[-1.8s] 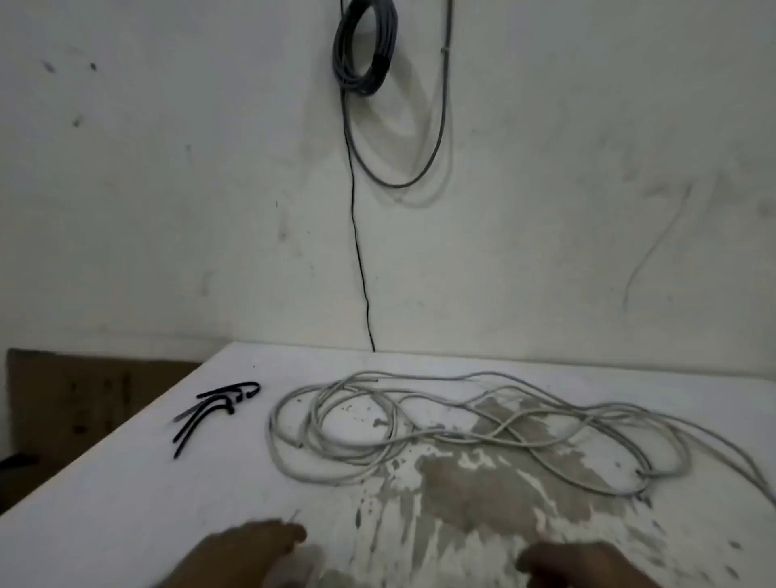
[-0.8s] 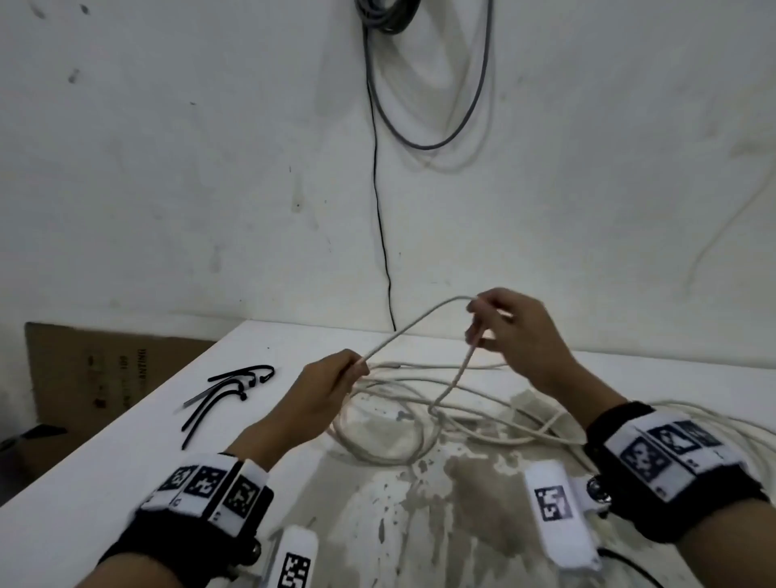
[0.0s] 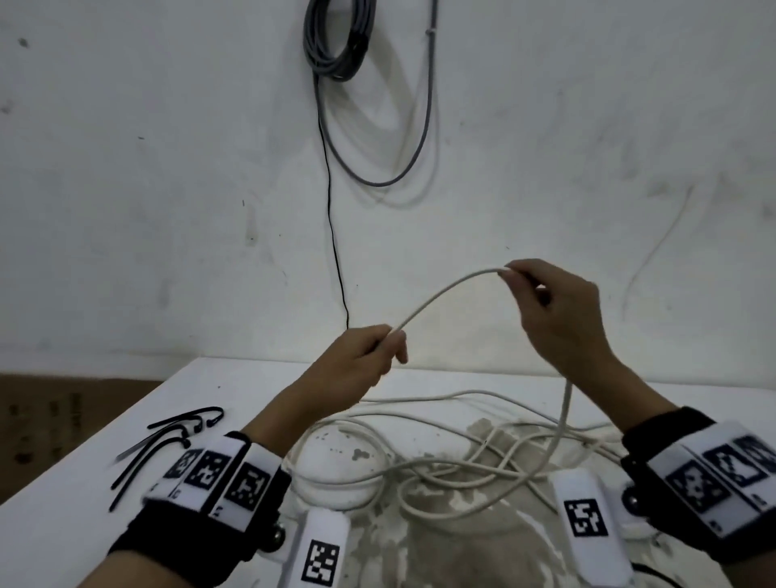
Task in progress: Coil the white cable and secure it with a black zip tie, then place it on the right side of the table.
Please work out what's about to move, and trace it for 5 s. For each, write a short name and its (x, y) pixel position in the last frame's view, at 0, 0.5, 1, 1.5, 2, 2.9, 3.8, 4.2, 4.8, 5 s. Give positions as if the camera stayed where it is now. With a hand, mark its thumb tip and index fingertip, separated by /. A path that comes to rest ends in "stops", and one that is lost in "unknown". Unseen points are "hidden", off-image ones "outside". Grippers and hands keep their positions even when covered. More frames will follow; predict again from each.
white cable: (473, 276) (413, 351) (397, 345) (375, 326) (416, 345) (386, 322) (364, 340) (436, 399) (424, 373) (432, 370)
left hand: (398, 328)/(400, 364) (343, 248)/(362, 227) (420, 305)/(433, 289) (407, 331)/(402, 350) (436, 365)/(424, 398) (353, 272)/(343, 289) (426, 348)/(421, 364) (433, 331)/(409, 381) (397, 319)/(409, 338) (398, 313)/(405, 342)
right hand: (504, 272)/(502, 276) (435, 390)/(419, 377) (465, 385)/(464, 395) (488, 412)/(515, 447) (539, 278)/(539, 288) (476, 365)/(478, 386) (459, 348)/(457, 359) (462, 328)/(464, 353) (458, 319)/(435, 330) (466, 312)/(447, 329)

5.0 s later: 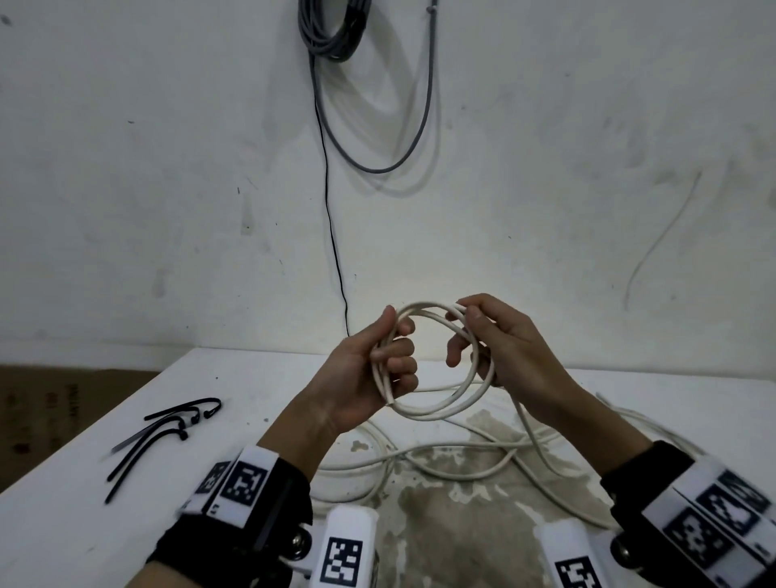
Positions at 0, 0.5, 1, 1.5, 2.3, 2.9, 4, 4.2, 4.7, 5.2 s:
white cable: (432, 361) (430, 374) (425, 390) (437, 362) (334, 273) (374, 323) (437, 375) (450, 383) (418, 356) (409, 339)
left hand: (397, 303)/(404, 333) (405, 318)/(413, 340) (417, 329)/(400, 351) (411, 312)/(425, 339) (282, 251)/(281, 274) (408, 323)/(404, 338) (412, 330)/(405, 354) (419, 337)/(422, 359) (377, 324)/(378, 341) (355, 299)/(357, 329)
right hand: (467, 303)/(448, 320) (466, 321)/(443, 329) (433, 340)/(421, 350) (465, 312)/(445, 312) (497, 376)/(506, 406) (428, 345)/(425, 349) (436, 299)/(459, 345) (438, 284)/(483, 342) (452, 284)/(450, 339) (456, 298)/(438, 352)

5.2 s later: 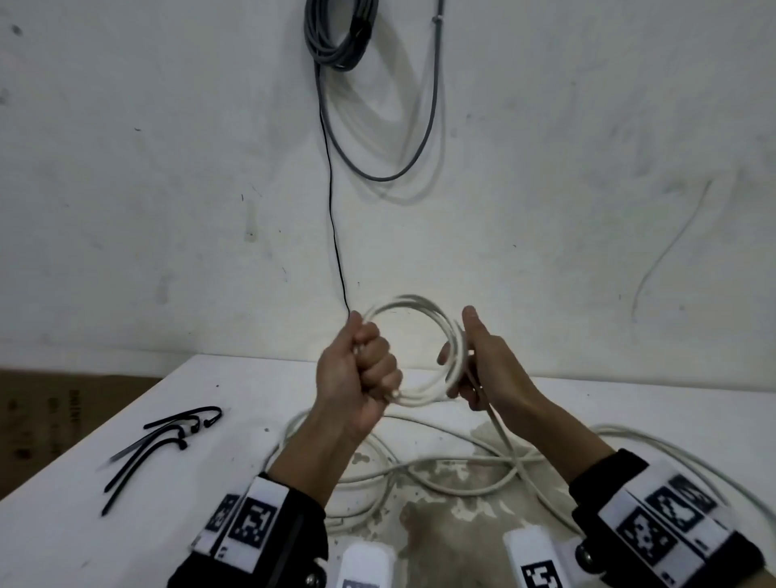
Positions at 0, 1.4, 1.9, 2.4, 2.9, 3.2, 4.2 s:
white cable: (412, 352) (418, 450) (419, 415) (403, 407) (405, 414) (408, 417) (369, 440)
left hand: (358, 310)/(359, 341) (408, 349)/(406, 392) (396, 339)/(420, 383) (325, 333)/(377, 396) (371, 333)/(366, 401) (363, 335)/(382, 398) (353, 333)/(352, 398)
right hand: (460, 309)/(441, 365) (402, 356)/(414, 404) (446, 327)/(459, 384) (429, 350)/(426, 406) (430, 370)/(431, 400) (429, 379)/(450, 411) (368, 381)/(375, 384)

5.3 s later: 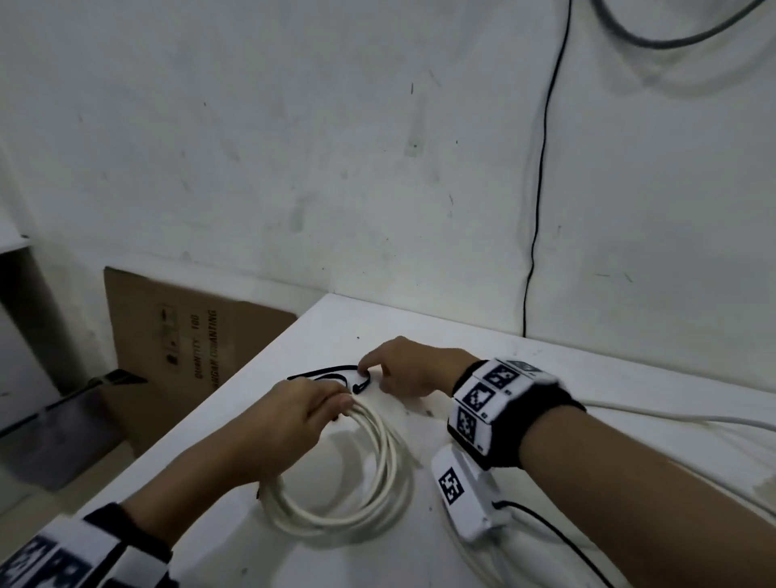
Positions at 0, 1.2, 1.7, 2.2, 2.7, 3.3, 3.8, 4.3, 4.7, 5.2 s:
white cable: (333, 467) outside outside outside outside outside outside outside outside outside
black zip tie: (335, 370) outside outside outside outside outside outside outside outside outside
left hand: (353, 387)/(349, 414) outside outside outside outside outside outside outside outside outside
right hand: (383, 380)/(361, 372) outside outside outside outside outside outside outside outside outside

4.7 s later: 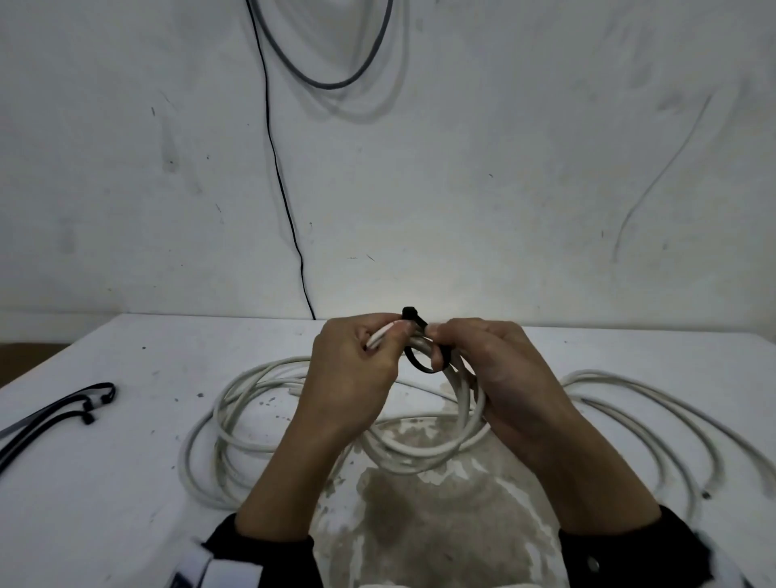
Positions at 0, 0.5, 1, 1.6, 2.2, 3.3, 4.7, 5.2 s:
white cable: (422, 404) (416, 402) (456, 450) (409, 429) (432, 444) (442, 357) hidden hidden
black zip tie: (421, 342) (431, 343) (493, 345) (451, 323) (464, 322) (483, 302) hidden hidden
left hand: (406, 318)/(430, 333) (427, 338)/(449, 331) (467, 375)/(490, 353) (428, 356)/(451, 333) (447, 352)/(478, 366) (390, 298)/(404, 323) unknown
right hand: (426, 328)/(442, 367) (440, 301)/(432, 320) (516, 290)/(512, 295) (454, 328)/(434, 325) (449, 316)/(460, 318) (497, 274)/(489, 337) unknown

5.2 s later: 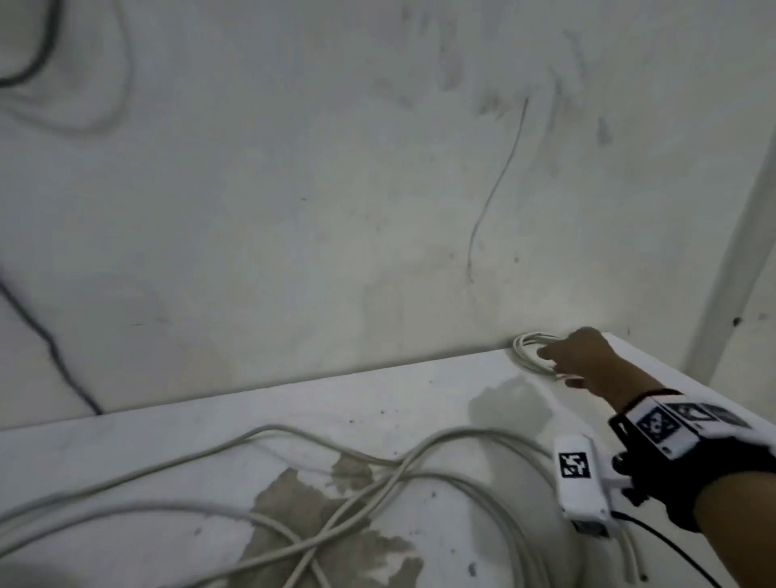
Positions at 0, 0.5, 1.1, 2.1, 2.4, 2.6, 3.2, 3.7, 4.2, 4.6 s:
white cable: hidden (198, 551) (67, 522) (25, 380) outside outside (37, 487) (158, 412) (163, 426) (40, 373)

